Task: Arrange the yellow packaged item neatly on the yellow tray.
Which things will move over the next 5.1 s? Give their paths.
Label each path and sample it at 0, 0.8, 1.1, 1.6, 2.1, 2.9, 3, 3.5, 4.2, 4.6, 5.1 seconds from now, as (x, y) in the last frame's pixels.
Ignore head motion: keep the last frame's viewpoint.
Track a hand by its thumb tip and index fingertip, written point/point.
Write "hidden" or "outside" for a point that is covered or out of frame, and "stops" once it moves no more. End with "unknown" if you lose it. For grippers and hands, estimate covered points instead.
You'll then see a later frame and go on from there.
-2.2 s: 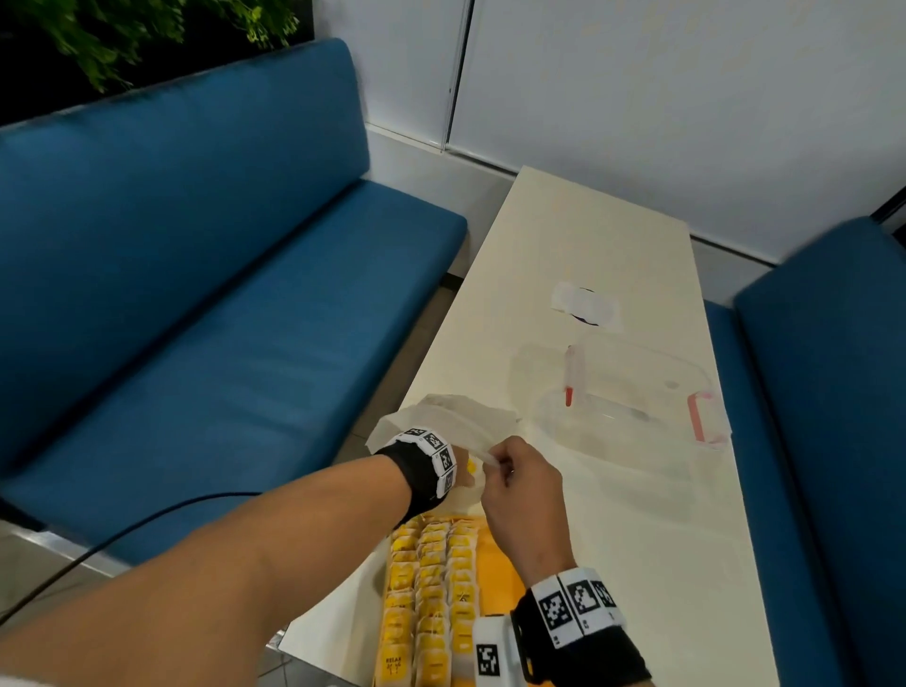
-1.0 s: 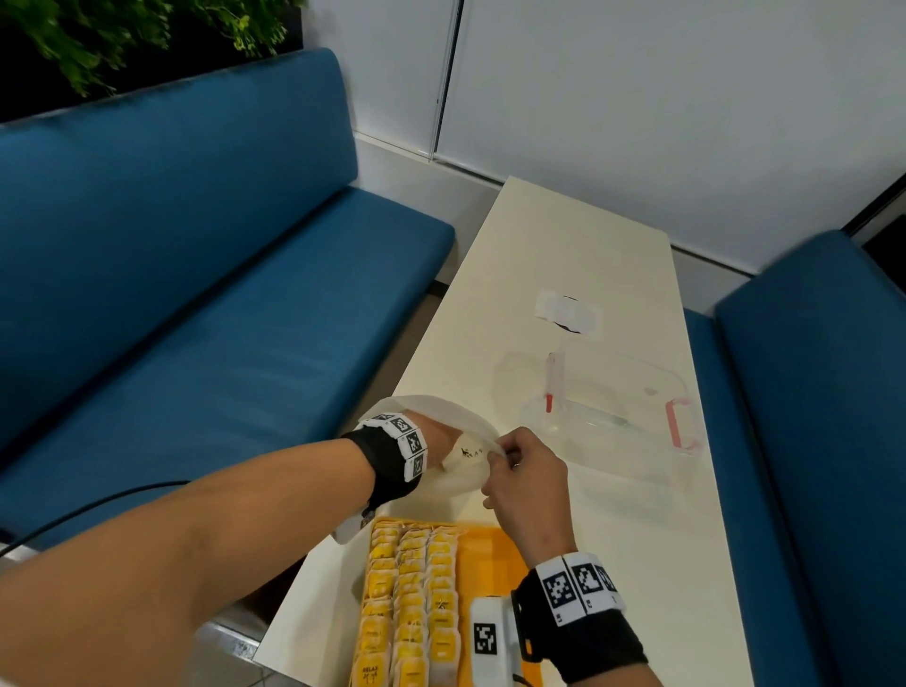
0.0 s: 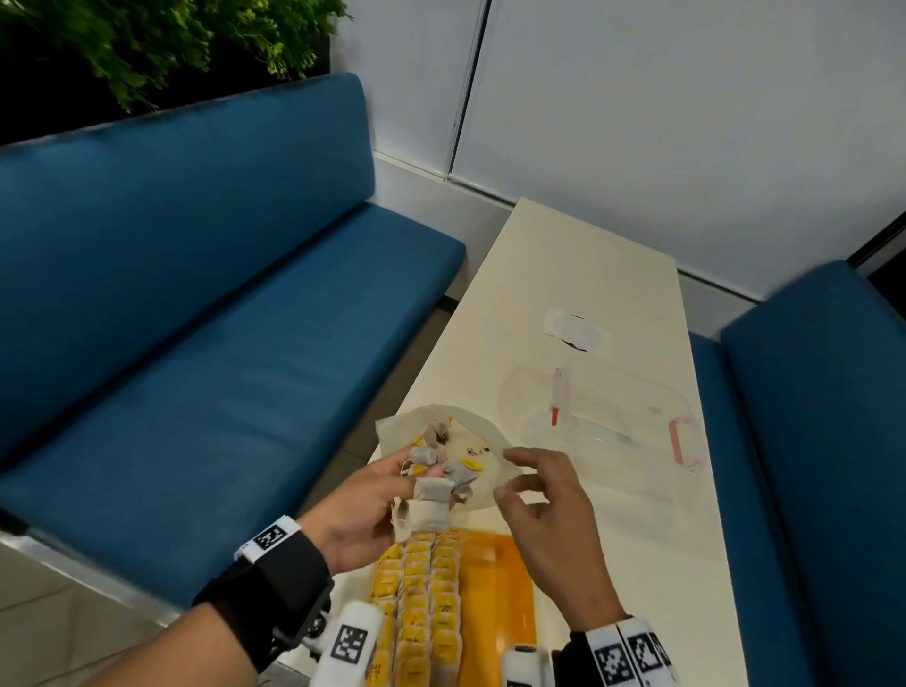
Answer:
bunch of tea bags: (429, 490) (389, 548) (390, 548) (380, 549) (383, 551) (396, 558) (396, 558) (399, 563) (403, 561) (399, 556) (405, 564)
yellow-tagged tea bag: (466, 469) (416, 506) (419, 501) (413, 502) (448, 553) (443, 679) (444, 678) (442, 681) (440, 666) stops
left hand: (450, 474)/(454, 459) (413, 491)/(437, 506) (411, 495)/(437, 501) (398, 497)/(422, 503) (396, 501)/(417, 512) (410, 506)/(423, 516) (411, 506)/(423, 516) (412, 511)/(426, 517) (416, 508)/(427, 516) (413, 506)/(429, 513) (422, 510)/(441, 522)
right hand: (501, 488)/(506, 457) (419, 520)/(424, 492) (422, 514)/(422, 483) (439, 494)/(439, 490) (467, 549)/(468, 550) (457, 657)/(451, 661) (456, 655)/(451, 660) (452, 663)/(461, 653) (444, 676)/(443, 662) (443, 668)/(442, 658) (436, 563)/(426, 552)

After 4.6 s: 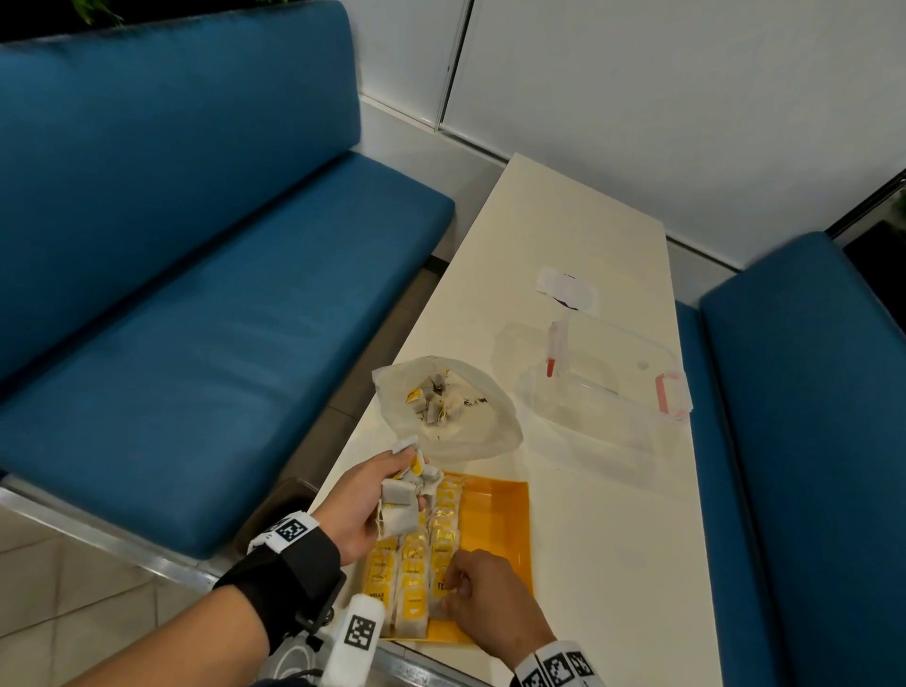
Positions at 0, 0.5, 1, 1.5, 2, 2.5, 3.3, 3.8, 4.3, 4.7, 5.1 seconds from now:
bunch of tea bags: (405, 494) (410, 501) (402, 500) (404, 503) (404, 503) (403, 509) (411, 528) (408, 535) (399, 533) stops
yellow-tagged tea bag: hidden (434, 494) (456, 485) (450, 582) (445, 611) (440, 620) stops
yellow-tagged tea bag: hidden hidden hidden hidden hidden hidden (432, 488) (450, 474) (476, 516) (469, 504) (462, 501)
left hand: (418, 448)/(432, 455) (428, 452)/(444, 464) (420, 451)/(436, 467) (419, 454)/(429, 469) (421, 454)/(426, 472) (419, 455)/(424, 468) (433, 477)/(445, 490) (431, 472)/(451, 486) (421, 480)/(424, 462) (432, 482)/(415, 455) (424, 484)/(410, 458)
right hand: (445, 596)/(444, 587) (442, 500)/(432, 490) (459, 487)/(470, 486) (459, 579)/(466, 573) (456, 607)/(459, 598) (452, 614)/(461, 600) (466, 505)/(471, 505) (461, 482)/(469, 485) (490, 502)/(480, 498) (482, 490)/(482, 493) (463, 490)/(471, 492)

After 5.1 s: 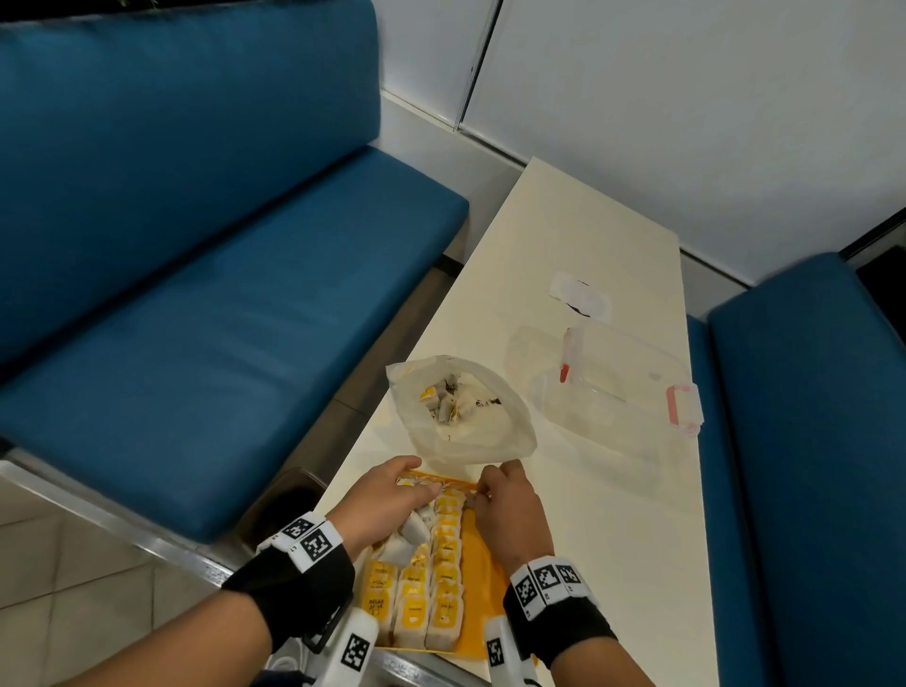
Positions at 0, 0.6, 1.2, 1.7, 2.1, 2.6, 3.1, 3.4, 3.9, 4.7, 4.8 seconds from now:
bunch of tea bags: (408, 533) (412, 527) (421, 500) (417, 495) (414, 502) (413, 502) (415, 505) stops
yellow-tagged tea bag: hidden hidden hidden hidden (428, 490) (465, 481) (476, 523) (475, 520) (479, 508) stops
left hand: (437, 481)/(423, 455) (438, 478)/(444, 475) (430, 452)/(444, 466) (435, 459)/(452, 469) (429, 461)/(454, 474) (425, 462)/(446, 479) stops
right hand: (474, 489)/(481, 492) (475, 491)/(486, 487) (424, 537)/(428, 501) (420, 521)/(413, 511) (432, 505)/(429, 499) (486, 477)/(484, 480) (490, 513)/(487, 515) (494, 515)/(483, 510) (504, 512)/(493, 506) (494, 510)/(482, 530) (494, 513)/(487, 530)

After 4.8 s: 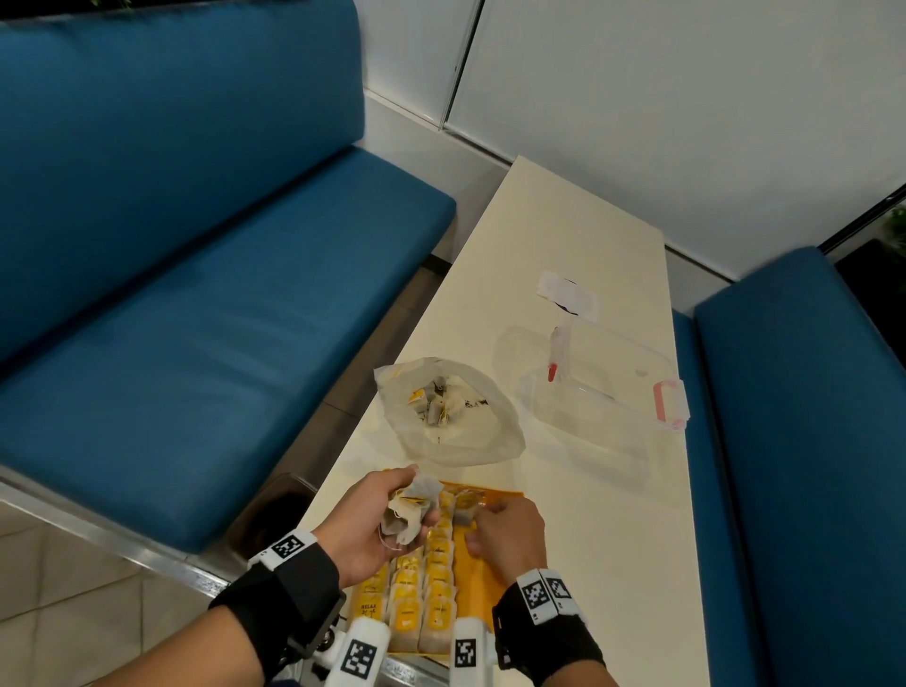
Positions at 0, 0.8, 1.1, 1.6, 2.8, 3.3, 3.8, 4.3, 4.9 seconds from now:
yellow-tagged tea bag: hidden (438, 485) (449, 487) (448, 494) (462, 517) stops
yellow-tagged tea bag: hidden hidden (430, 478) (428, 478) (422, 481) (423, 483) (421, 479) (436, 478) (482, 487)
left hand: (418, 468)/(433, 489) (433, 450)/(451, 469) (437, 452)/(452, 470) (433, 451)/(443, 463) (422, 451)/(436, 464) (424, 454)/(437, 468) (422, 450)/(437, 465) (435, 454)/(448, 472) (425, 458)/(441, 472)
right hand: (485, 514)/(477, 532) (449, 488)/(455, 485) (457, 494)/(447, 472) (457, 484)/(452, 479) (479, 518)/(469, 511) (477, 514)/(472, 519) (476, 513)/(475, 526) (439, 481)/(434, 473) (492, 487)/(491, 485)

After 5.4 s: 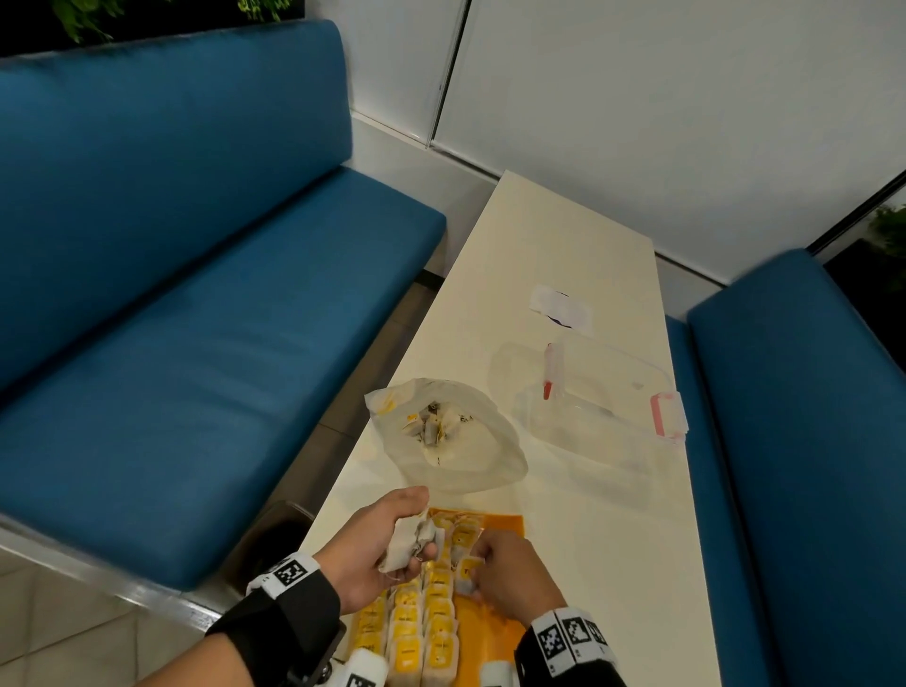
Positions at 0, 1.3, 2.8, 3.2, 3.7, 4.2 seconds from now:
bunch of tea bags: (406, 541) (400, 542) (382, 524) (354, 496) (354, 505) (351, 509)
yellow-tagged tea bag: (469, 572) hidden (460, 547) (460, 547) (460, 547) hidden
yellow-tagged tea bag: hidden (441, 521) (463, 526) (475, 574) (462, 570) (457, 560)
yellow-tagged tea bag: hidden hidden (365, 503) (344, 487) (351, 503) (348, 506)
left hand: (432, 495)/(437, 496) (419, 495)/(436, 514) (403, 498)/(409, 505) (380, 483)/(384, 483) (387, 513)/(375, 493) (380, 517)/(375, 503)
right hand: (485, 571)/(472, 562) (452, 531)/(445, 514) (477, 537)/(475, 537) (496, 563)/(485, 559) (478, 557)/(467, 548) (475, 548)/(467, 544)

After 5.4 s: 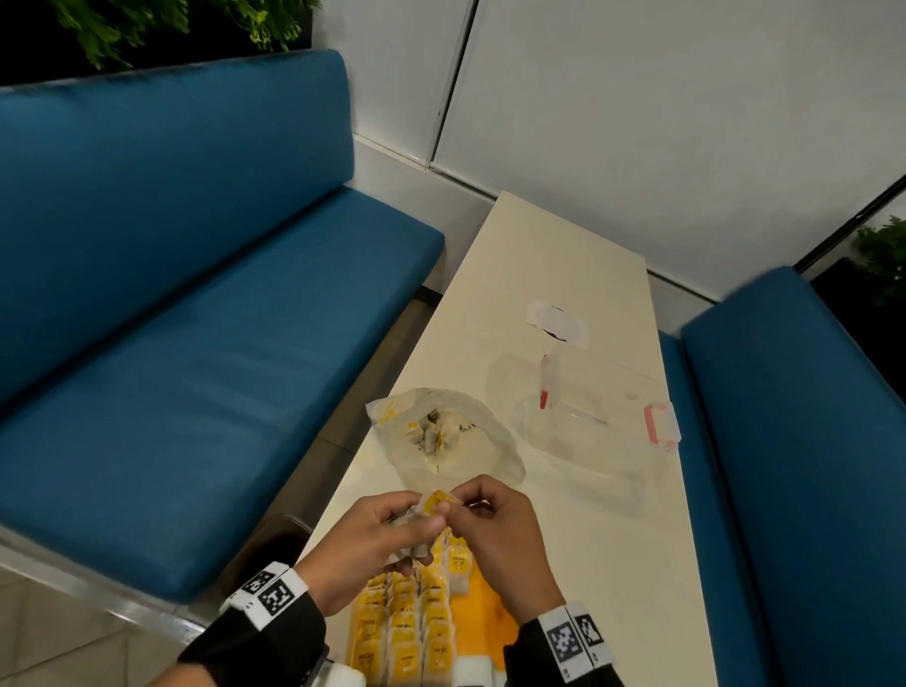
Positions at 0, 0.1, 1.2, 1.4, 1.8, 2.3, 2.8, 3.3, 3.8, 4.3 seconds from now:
bunch of tea bags: (412, 534) (413, 532) (396, 532) (395, 530) (398, 531) (404, 526) (398, 530) (386, 526) (412, 526) (409, 521)
yellow-tagged tea bag: (436, 504) (438, 502) (464, 591) (459, 592) stops
yellow-tagged tea bag: hidden hidden hidden hidden hidden (433, 520) (430, 517) (462, 502) (436, 501) (451, 520)
left hand: (444, 515)/(447, 520) (441, 516)/(444, 525) (422, 540)/(406, 492) (419, 541)/(407, 495) (422, 541)/(416, 497) (413, 496)/(435, 493) (414, 507)/(431, 496) (409, 491)/(418, 495) (433, 498)/(438, 505) (449, 527)/(446, 527)
right hand: (441, 504)/(448, 509) (444, 504)/(449, 508) (474, 579)/(472, 569) (472, 580)/(468, 568) (458, 587)/(463, 565) (429, 538)/(433, 510) (432, 523)/(432, 504) (459, 508)/(463, 499) (446, 521)/(448, 494) (456, 525)/(456, 520)

